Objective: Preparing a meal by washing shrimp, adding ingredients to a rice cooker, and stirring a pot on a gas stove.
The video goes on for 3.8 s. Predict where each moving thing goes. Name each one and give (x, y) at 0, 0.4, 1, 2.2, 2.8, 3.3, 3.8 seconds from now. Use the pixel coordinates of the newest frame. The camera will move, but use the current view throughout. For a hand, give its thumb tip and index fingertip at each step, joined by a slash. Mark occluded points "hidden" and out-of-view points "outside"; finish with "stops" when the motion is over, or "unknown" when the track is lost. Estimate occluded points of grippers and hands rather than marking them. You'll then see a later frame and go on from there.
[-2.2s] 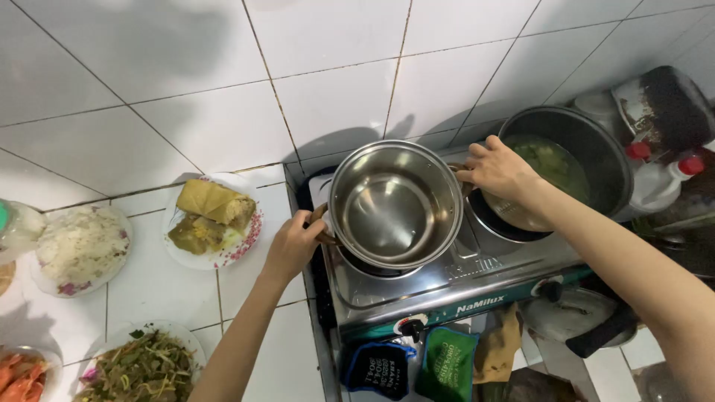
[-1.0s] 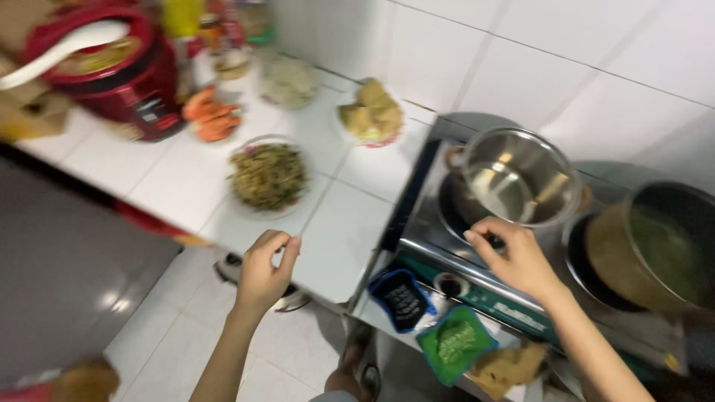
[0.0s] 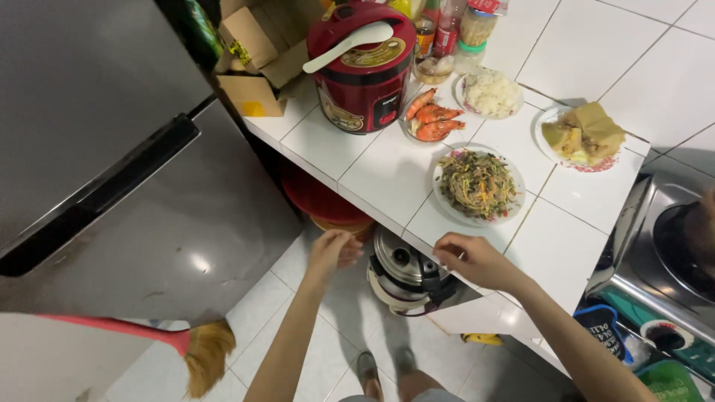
small clear glass bowl: (429, 122) (429, 122) (429, 122) (390, 151) (309, 143) (284, 131) (276, 130)
white plastic rice paddle: (351, 44) (351, 44) (351, 44) (351, 44) (347, 35) (386, 30) (415, 35)
red rice cooker lid: (362, 40) (362, 40) (362, 40) (362, 40) (362, 40) (362, 40) (370, 63)
cooked orange shrimp: (436, 114) (436, 114) (436, 114) (396, 150) (315, 147) (291, 134) (283, 136)
cooked orange shrimp: (420, 103) (420, 103) (420, 103) (383, 128) (293, 125) (267, 112) (255, 113)
cooked orange shrimp: (439, 130) (439, 130) (439, 130) (400, 159) (325, 147) (301, 130) (292, 129)
pile of cooked chicken pieces: hidden hidden hidden hidden (316, 146) (292, 130) (282, 131)
left hand: (345, 232)/(352, 237) (369, 171)/(371, 172) (406, 143)/(403, 134) (376, 175)/(372, 166) (301, 177)/(297, 173) (280, 167)/(278, 160) (273, 167)/(269, 158)
right hand: (439, 254)/(437, 254) (471, 170)/(467, 174) (456, 148)/(452, 151) (414, 104)/(410, 96) (320, 66)/(313, 39) (336, 56)/(353, 55) (349, 79)/(372, 72)

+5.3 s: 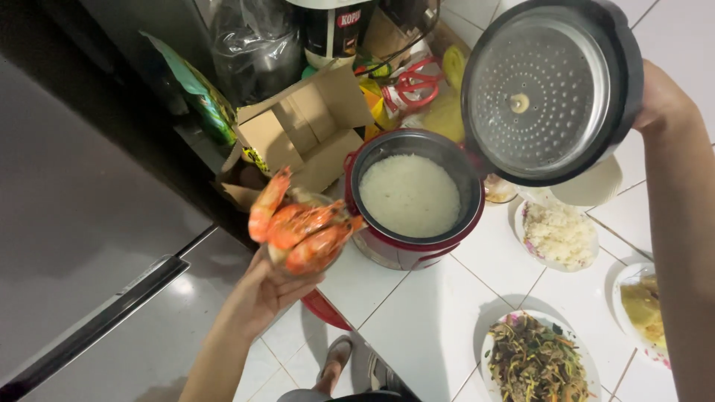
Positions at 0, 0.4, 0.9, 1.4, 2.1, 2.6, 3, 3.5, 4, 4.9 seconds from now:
small clear glass bowl: (299, 240) (325, 173) (359, 141) (408, 134) (389, 136) (381, 124) (381, 107) (381, 126) (425, 318) (368, 312)
white plastic rice paddle: (592, 179) (622, 149) (651, 192) (608, 244) (490, 215) (473, 226) (470, 226) (480, 235) (593, 316) (362, 374)
red rice cooker lid: (547, 92) (537, 72) (526, 74) stops
cooked orange shrimp: (297, 223) (309, 146) (228, 317) outside stops
cooked orange shrimp: (268, 204) (277, 126) (266, 169) hidden hidden hidden hidden hidden hidden hidden
cooked orange shrimp: (322, 246) (337, 173) (388, 160) (428, 160) (394, 179) (355, 200) (355, 200) (355, 200) (355, 200) hidden
pile of cooked chicken pieces: hidden (314, 118) (371, 125) (414, 123) (396, 140) (391, 145) (377, 193) stops
left hand: (273, 260)/(280, 234) (290, 195)/(320, 190) (333, 164)/(345, 164) (387, 142)/(378, 122) (366, 157)/(369, 121) (361, 161)/(375, 114) (362, 152)/(381, 98) (364, 174)/(374, 115) (396, 310)/(397, 275) (305, 352)/(328, 369)
right hand: (598, 65)/(583, 70) (652, 32)/(611, 62) (689, 70)/(639, 96) (594, 151)/(563, 165) (442, 143)/(430, 141) (451, 157)/(426, 143) (451, 159)/(433, 139) (459, 174)/(437, 147) (584, 254)/(548, 216) (338, 382)/(329, 370)

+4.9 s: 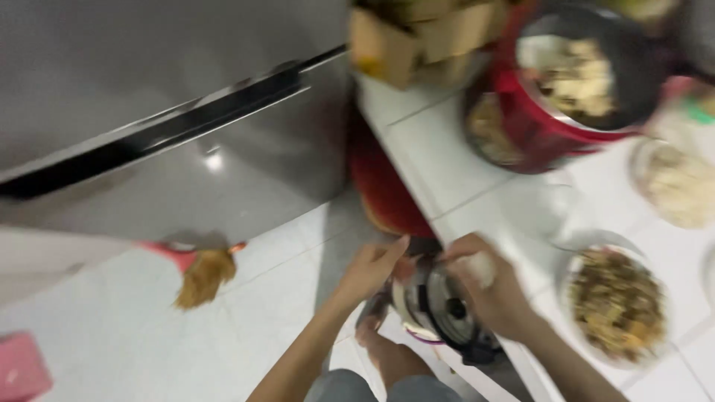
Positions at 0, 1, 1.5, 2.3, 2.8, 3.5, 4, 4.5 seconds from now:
white plastic rice paddle: (480, 270) (250, 322) (255, 315) (269, 300) (426, 241) (485, 180) (666, 321) hidden
cooked orange shrimp: (236, 248) (236, 248) (240, 251) (287, 284) (471, 339) outside outside outside
left hand: (403, 241)/(409, 267) (270, 337)/(276, 332) (277, 334)/(282, 330) (265, 333)/(273, 323) (400, 255)/(396, 238) (467, 198)/(462, 174) outside outside
right hand: (462, 264)/(453, 253) (275, 262)/(267, 252) (258, 245)/(259, 242) (314, 278)/(314, 277) (476, 321)/(465, 314) outside outside outside

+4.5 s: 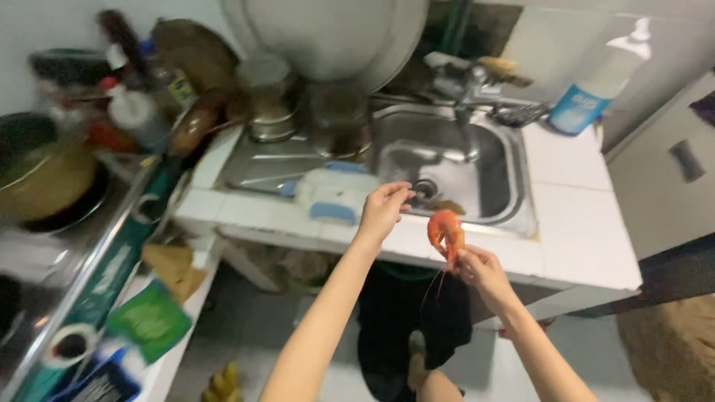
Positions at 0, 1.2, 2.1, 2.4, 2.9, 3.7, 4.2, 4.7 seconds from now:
cooked orange shrimp: (446, 233) (506, 178) (489, 174) (486, 179) (487, 172) (479, 183) (454, 121) (342, 139)
chrome faucet lever: (476, 80) (476, 80) (476, 80) (476, 80) (476, 80) (518, 37) (515, 56) (515, 56)
left hand: (404, 190)/(408, 186) (504, 140)/(504, 143) (485, 184)/(485, 185) (479, 192)/(477, 191) (474, 175)/(477, 172) (468, 187)/(471, 187) (445, 127)/(444, 122) (331, 150)/(337, 152)
right hand: (460, 248)/(450, 255) (516, 189)/(516, 198) (499, 177)/(493, 190) (499, 188)/(496, 199) (498, 188)/(500, 180) (515, 83)/(512, 52) (499, 112)/(495, 88) (372, 106)/(361, 104)

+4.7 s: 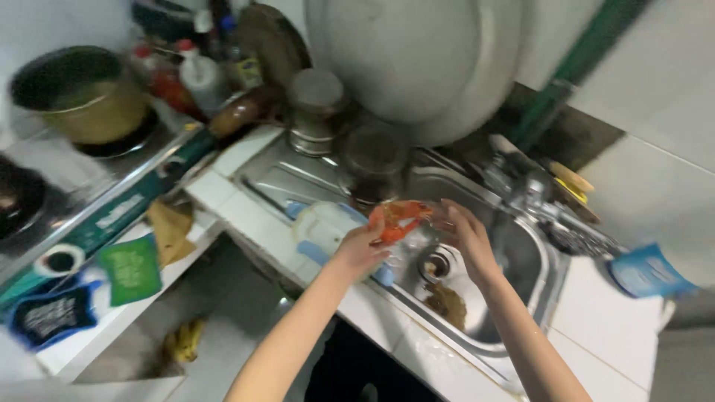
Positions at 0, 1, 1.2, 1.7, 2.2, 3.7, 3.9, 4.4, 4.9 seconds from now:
cooked orange shrimp: (398, 220) outside outside outside outside hidden hidden hidden hidden
left hand: (381, 221)/(388, 224) outside outside outside outside outside outside outside outside
right hand: (450, 214)/(442, 201) outside outside outside outside outside outside outside outside

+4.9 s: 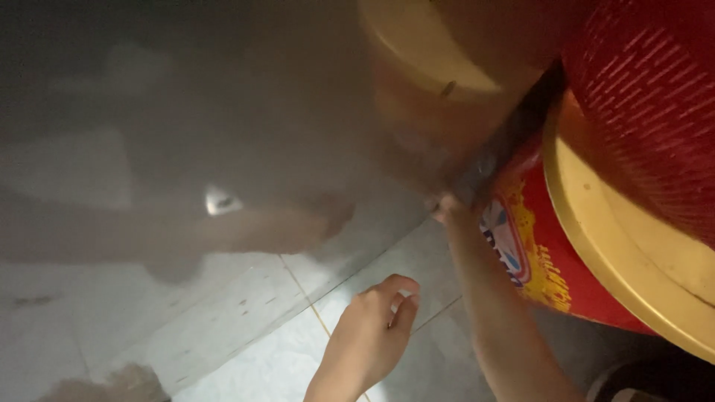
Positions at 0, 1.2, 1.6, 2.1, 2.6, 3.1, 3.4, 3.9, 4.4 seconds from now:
cooked orange shrimp: hidden (411, 205) (411, 209) (441, 235) outside hidden hidden hidden hidden
left hand: (410, 304)/(414, 293) (406, 306)/(404, 290) (407, 308)/(406, 294) (420, 309)/(418, 298) outside/(645, 258) unknown
right hand: (434, 169)/(436, 169) (418, 191)/(416, 186) (419, 193)/(427, 185) (434, 244)/(445, 240) outside unknown

